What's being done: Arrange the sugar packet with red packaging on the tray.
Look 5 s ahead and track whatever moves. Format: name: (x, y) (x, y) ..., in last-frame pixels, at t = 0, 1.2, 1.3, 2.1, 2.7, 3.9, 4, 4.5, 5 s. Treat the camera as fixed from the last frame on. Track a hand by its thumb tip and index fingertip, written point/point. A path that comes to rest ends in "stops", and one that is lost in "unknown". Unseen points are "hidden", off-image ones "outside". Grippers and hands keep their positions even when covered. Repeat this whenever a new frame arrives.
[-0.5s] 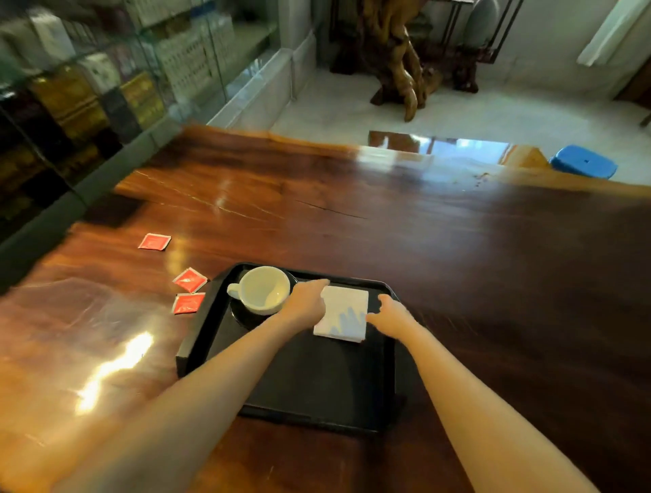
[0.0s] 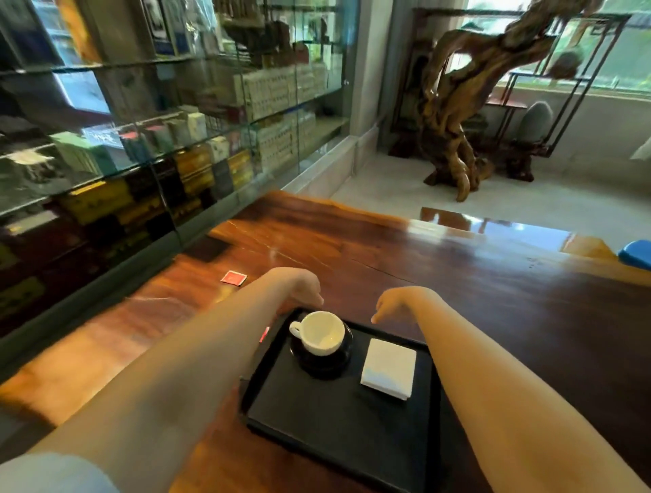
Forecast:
red sugar packet: hidden (265, 342) (261, 341) (225, 315) (215, 305) (196, 317) (196, 318) hidden hidden
red sugar packet: (264, 333) (251, 305) (252, 304) (242, 297) (214, 287) (187, 298) (187, 299) hidden hidden
red sugar packet: (234, 278) (234, 278) (234, 278) (234, 278) (234, 278) (232, 290) (233, 290) (206, 304) hidden
left hand: (320, 302)/(309, 304) (253, 336)/(248, 325) (250, 335)/(244, 324) (212, 312)/(212, 307) (207, 303)/(206, 299) (185, 307)/(188, 302) (185, 308)/(189, 303) (193, 296)/(202, 295) (225, 304)/(231, 294)
right hand: (370, 321)/(380, 314) (256, 314)/(267, 302) (256, 314)/(267, 302) (242, 308)/(257, 296) (211, 299)/(228, 289) (232, 291)/(243, 282) (231, 292)/(241, 285) (209, 300)/(212, 293) (245, 289)/(231, 302)

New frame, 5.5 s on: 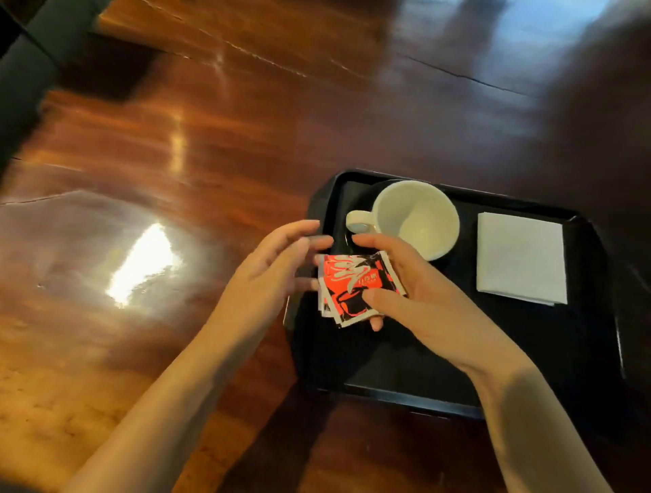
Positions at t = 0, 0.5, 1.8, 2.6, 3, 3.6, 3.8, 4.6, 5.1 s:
red sugar packet: hidden hidden hidden (410, 346) (411, 346) (410, 346) (407, 341) (398, 338) (403, 343)
left hand: (315, 250)/(332, 228) (433, 331)/(425, 314) (432, 369)/(411, 304) (428, 369)/(414, 307) (428, 368)/(415, 306) (426, 369)/(417, 303) (412, 371)/(407, 299) (389, 362)/(384, 301) (411, 371)/(411, 305)
right hand: (359, 293)/(348, 237) (456, 323)/(450, 305) (445, 329)/(446, 314) (455, 359)/(476, 308) (445, 374)/(461, 315) (444, 375)/(463, 315) (444, 378)/(465, 315) (432, 368)/(450, 313) (432, 370)/(447, 309)

